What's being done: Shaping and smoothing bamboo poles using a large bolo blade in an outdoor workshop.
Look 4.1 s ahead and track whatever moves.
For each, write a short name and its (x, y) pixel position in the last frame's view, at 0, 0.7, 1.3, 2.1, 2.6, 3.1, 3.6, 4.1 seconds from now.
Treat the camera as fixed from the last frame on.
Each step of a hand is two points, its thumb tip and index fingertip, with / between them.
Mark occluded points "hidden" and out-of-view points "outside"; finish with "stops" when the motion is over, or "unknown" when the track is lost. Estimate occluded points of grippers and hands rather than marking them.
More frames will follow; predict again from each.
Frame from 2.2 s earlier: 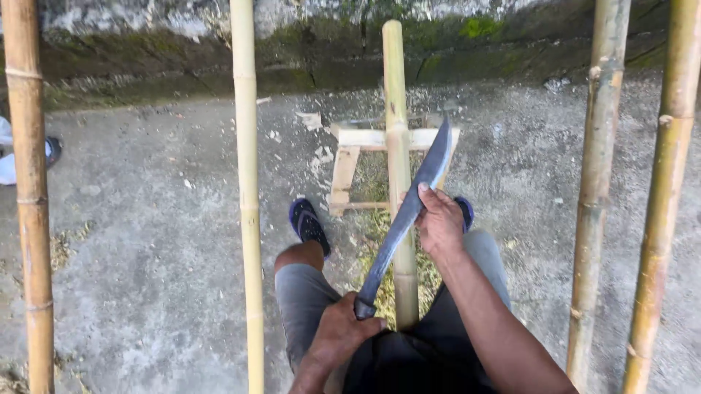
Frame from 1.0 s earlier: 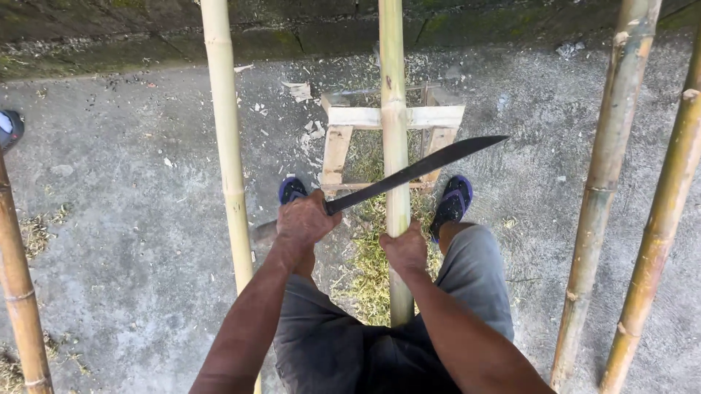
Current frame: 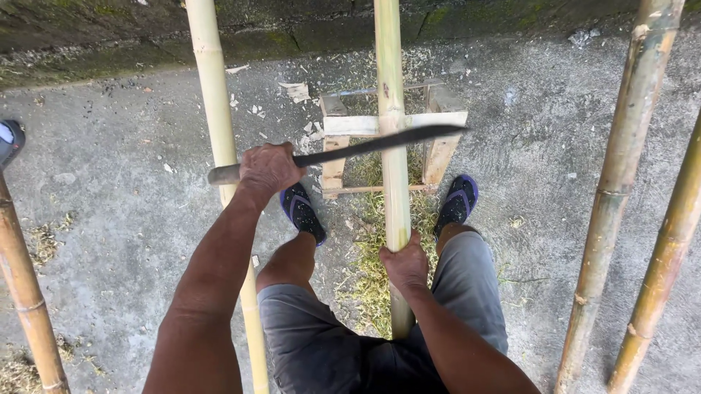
bolo knife with wooden handle: (340, 153) (342, 135) (329, 68) (316, 51) (367, 179) (329, 166) (306, 242) (277, 293)
pale scraped bamboo pole: (395, 177) (397, 170) (395, 160) (395, 154) (395, 161) (388, 179) (401, 208) (409, 219)
left hand: (306, 167)/(288, 161) (301, 147)/(289, 142) (292, 83)/(279, 78) (286, 70)/(270, 72) (324, 197)/(311, 187) (338, 224)/(327, 226) (351, 291)/(342, 288) (338, 335)/(322, 323)
right hand: (384, 247)/(410, 229) (386, 245)/(409, 225) (383, 238)/(408, 215) (385, 235)/(409, 215) (386, 239)/(407, 221) (375, 209)/(398, 190) (387, 260)/(411, 229) (398, 310)/(422, 290)

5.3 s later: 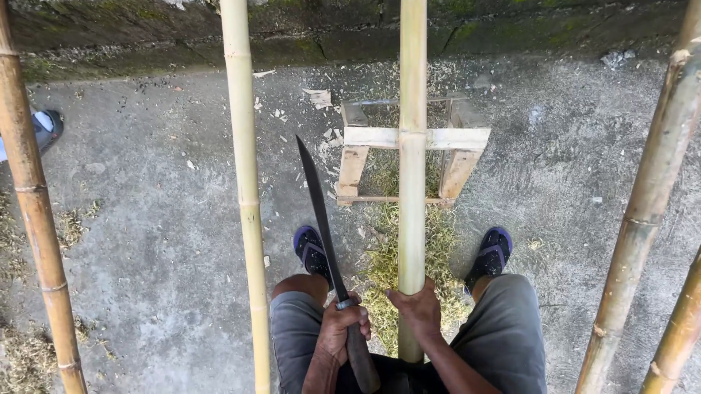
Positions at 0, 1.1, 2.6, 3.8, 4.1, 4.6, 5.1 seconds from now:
bolo knife with wooden handle: (332, 263) (335, 309) (341, 298) (375, 155) (372, 151) (373, 167) (371, 155)
pale scraped bamboo pole: (412, 192) (425, 252) (418, 236) (404, 188) stops
left hand: (364, 309)/(358, 298) (365, 338)/(363, 339) (370, 347)/(365, 338) (334, 165)/(321, 159) (331, 159)/(317, 152) (330, 181)/(317, 176) (335, 188)/(324, 183)
right hand: (387, 292)/(409, 277) (398, 340)/(418, 321) (431, 306)/(429, 297) (389, 263)/(413, 244) stops

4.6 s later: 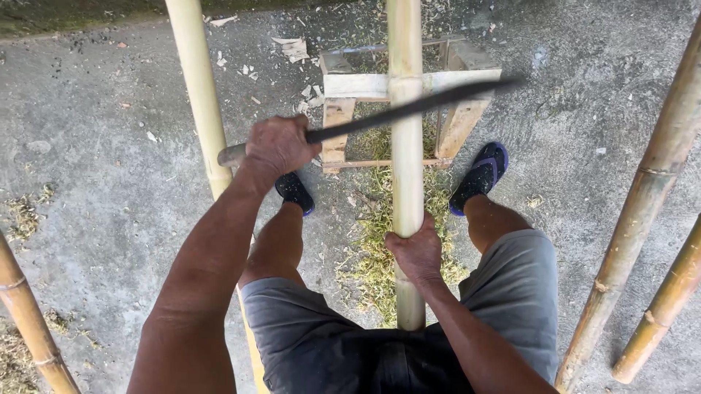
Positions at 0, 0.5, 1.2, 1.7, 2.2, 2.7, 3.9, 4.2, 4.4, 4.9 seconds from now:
bolo knife with wooden handle: (367, 121) (363, 105) (392, 255) (382, 309) (378, 255) (376, 272) (389, 277) (396, 272) (396, 275) (391, 278)
pale scraped bamboo pole: (406, 151) (407, 150) (411, 158) (412, 172) stops
left hand: (316, 142)/(300, 136) (323, 149)/(309, 143) (350, 276)/(332, 258) (347, 328)/(333, 308) (358, 275)/(338, 267) (363, 279)/(346, 271) (370, 306)/(372, 288) (377, 308)/(394, 279) (382, 307)/(399, 277) (382, 302)/(396, 277)
right hand: (391, 236)/(412, 211) (391, 237)/(416, 212) (400, 309)/(408, 287) (448, 314)/(455, 293) (458, 246)/(463, 235) (452, 264)/(459, 254) (447, 258)/(448, 235) stops

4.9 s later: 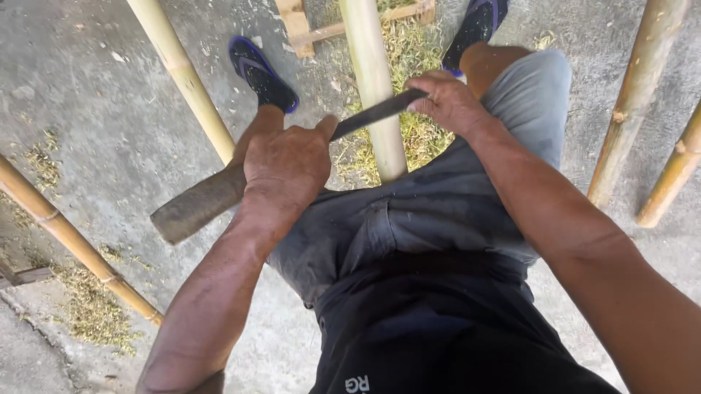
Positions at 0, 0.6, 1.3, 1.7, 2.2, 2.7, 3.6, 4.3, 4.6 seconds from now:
bolo knife with wooden handle: (337, 131) (333, 131) (336, 120) (338, 128) (343, 124) (342, 115) (342, 116) (353, 127) (339, 119)
left hand: (313, 141)/(329, 115) (299, 163)/(307, 139) (318, 135)/(317, 139) (322, 134)/(323, 135) (335, 134)/(330, 134) (327, 128)/(322, 135) (330, 133)/(317, 137) (333, 141)/(316, 144) (330, 139)/(312, 142)
right hand: (407, 103)/(403, 83) (411, 112)/(413, 92) (414, 106)/(430, 82) (408, 106)/(418, 81) (388, 116)/(399, 99) (422, 97)/(436, 70) (432, 100)/(444, 78) (440, 92)/(446, 83) (438, 88)/(441, 70)

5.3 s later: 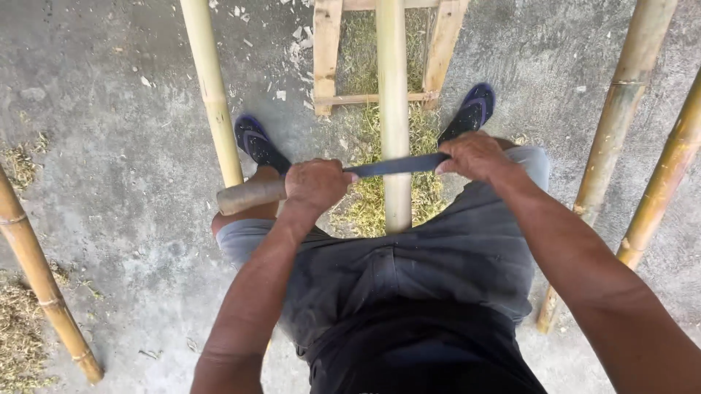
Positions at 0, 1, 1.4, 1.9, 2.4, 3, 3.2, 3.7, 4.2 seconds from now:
bolo knife with wooden handle: (367, 171) (333, 53) outside outside outside outside outside outside outside
pale scraped bamboo pole: (393, 77) (393, 77) (393, 77) (393, 77) (393, 77) (374, 62) (371, 49) (375, 48) (377, 43)
left hand: (355, 172)/(333, 173) (316, 59)/(301, 66) outside outside outside outside outside outside (336, 3)/(331, 32)
right hand: (438, 166)/(443, 157) (420, 49)/(433, 46) outside outside outside (353, 69)/(382, 47) (358, 69)/(384, 47) (361, 75)/(386, 50) (361, 73)/(382, 43)

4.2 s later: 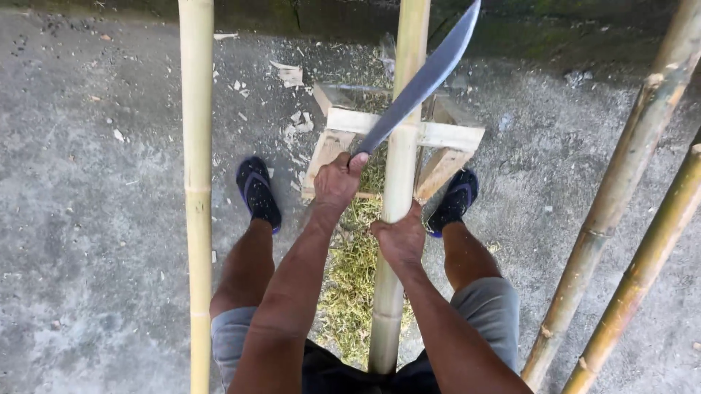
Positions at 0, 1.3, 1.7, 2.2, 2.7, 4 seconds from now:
bolo knife with wooden handle: (381, 130) (319, 107) (316, 124) (318, 144) (324, 119) (320, 364)
pale scraped bamboo pole: (399, 184) (404, 184) (404, 183) (403, 185) (410, 192) (403, 252)
left hand: (365, 150)/(354, 162) (316, 124)/(276, 133) (317, 131)/(283, 135) (315, 146)/(284, 152) (313, 126)/(276, 132) (315, 380)/(293, 364)
right hand: (382, 223)/(405, 195) (380, 220)/(409, 196) (381, 219)/(412, 196) (381, 223)/(413, 196) (380, 232)/(383, 218) (508, 348)/(500, 336)

